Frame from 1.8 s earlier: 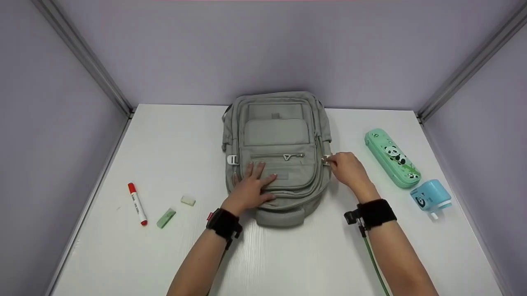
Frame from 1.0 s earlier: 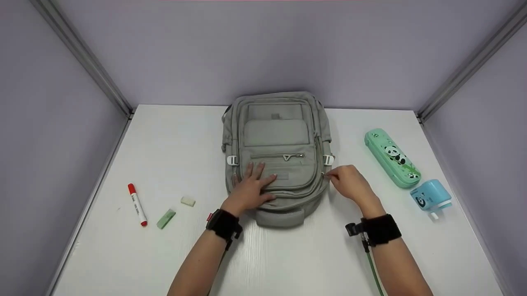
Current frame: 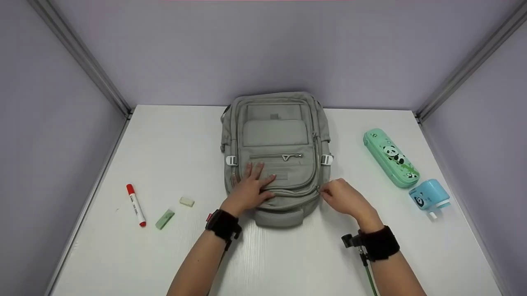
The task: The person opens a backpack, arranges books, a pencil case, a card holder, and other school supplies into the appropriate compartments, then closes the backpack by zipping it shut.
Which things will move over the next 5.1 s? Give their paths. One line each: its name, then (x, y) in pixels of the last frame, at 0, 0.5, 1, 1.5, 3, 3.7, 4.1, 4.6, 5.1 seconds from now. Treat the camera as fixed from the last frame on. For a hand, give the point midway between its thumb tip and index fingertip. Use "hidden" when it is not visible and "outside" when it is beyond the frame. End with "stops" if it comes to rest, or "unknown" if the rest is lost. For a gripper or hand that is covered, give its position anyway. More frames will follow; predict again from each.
right hand: (321, 197) (310, 203) (292, 206) (282, 206) (288, 194) (288, 190) stops

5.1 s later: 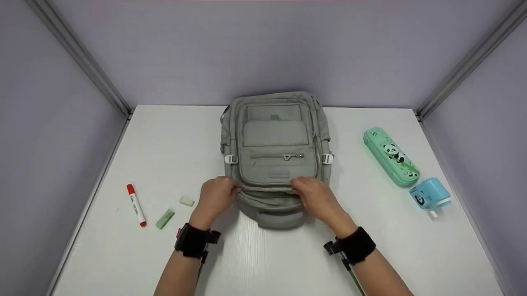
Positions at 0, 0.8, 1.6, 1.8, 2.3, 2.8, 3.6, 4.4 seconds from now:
left hand: (239, 190) (238, 189) (231, 180) (226, 173) (224, 162) (226, 161) (224, 152) (224, 142)
right hand: (290, 188) (270, 193) (274, 187) stops

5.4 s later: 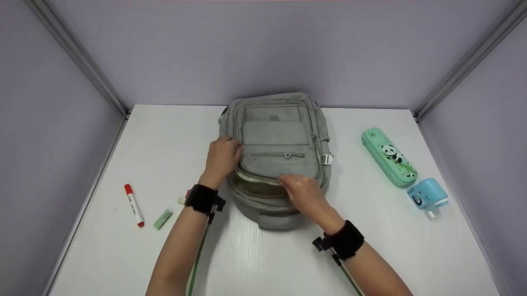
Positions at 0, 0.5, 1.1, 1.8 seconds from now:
left hand: (240, 147) (267, 171) (263, 170) (259, 159)
right hand: (277, 182) (279, 173) (279, 170) (285, 164)

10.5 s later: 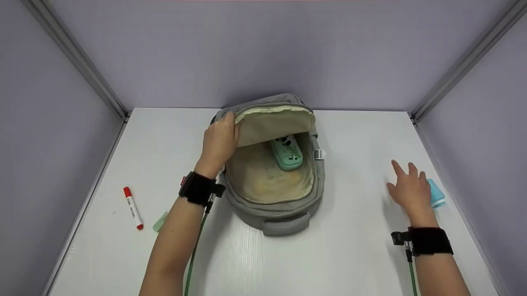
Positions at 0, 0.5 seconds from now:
right hand: (390, 174) (417, 181)

